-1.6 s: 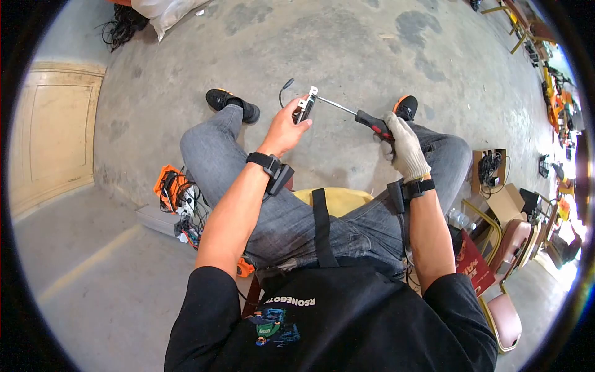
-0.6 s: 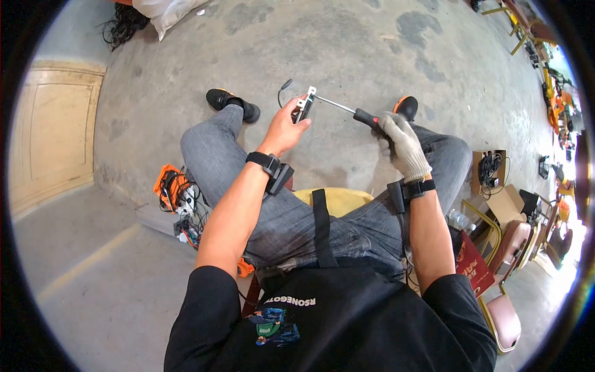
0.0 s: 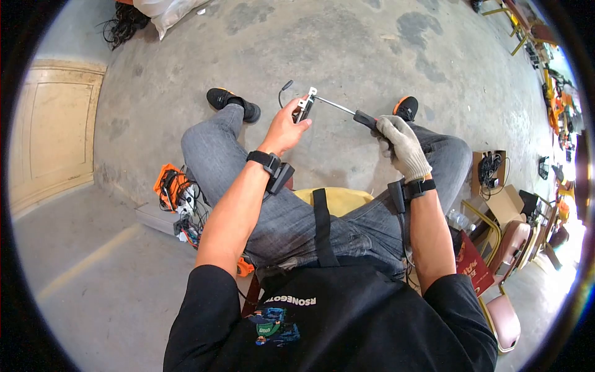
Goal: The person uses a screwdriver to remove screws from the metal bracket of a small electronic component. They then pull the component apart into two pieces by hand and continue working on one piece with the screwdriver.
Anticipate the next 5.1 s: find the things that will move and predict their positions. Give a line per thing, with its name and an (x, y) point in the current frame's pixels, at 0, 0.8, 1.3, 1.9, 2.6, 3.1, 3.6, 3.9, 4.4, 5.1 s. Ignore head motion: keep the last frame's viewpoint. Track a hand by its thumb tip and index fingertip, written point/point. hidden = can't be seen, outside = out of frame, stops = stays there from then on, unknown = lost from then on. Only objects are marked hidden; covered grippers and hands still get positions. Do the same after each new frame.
black electronic component with metal bracket: (305, 106) (305, 111) (301, 122) (301, 118) (303, 117) (300, 116) (314, 121) (316, 122) (316, 121) (310, 119)
screwdriver with black and red handle: (359, 116) (358, 115) (372, 121) (362, 124) (361, 125) (362, 112) (373, 132) stops
left hand: (311, 122)/(309, 98) (311, 119)/(308, 100) (304, 117)/(291, 105) (310, 118)/(311, 118) (312, 118)/(314, 118) (308, 113)/(310, 102) (316, 119)/(326, 111) (314, 115)/(324, 114) (315, 114)/(323, 115) (316, 117)/(317, 117)
right hand: (383, 121)/(376, 124) (379, 120)/(374, 119) (381, 122)/(382, 124) (366, 124)/(370, 127) (366, 126)/(368, 129) (385, 112)/(379, 112) (402, 134)/(390, 132) (398, 133)/(388, 131) stops

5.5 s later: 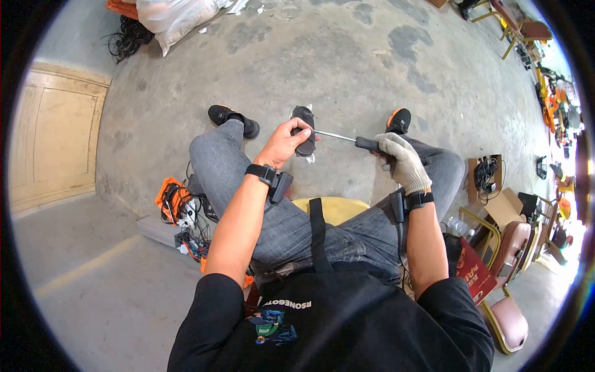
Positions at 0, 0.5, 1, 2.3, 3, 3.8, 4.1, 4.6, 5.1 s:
left hand: (310, 130)/(311, 131) (311, 132)/(310, 135) (311, 136)/(311, 138) (299, 124)/(302, 116) (300, 125)/(308, 116) (308, 127)/(312, 120) (311, 129)/(313, 120) stops
right hand: (384, 143)/(377, 142) (381, 146)/(376, 140) (383, 143)/(379, 135) (390, 138)/(387, 129) (391, 138)/(386, 130) (389, 138)/(384, 130) (388, 138)/(384, 130) (387, 137)/(385, 129) (385, 141)/(382, 134)

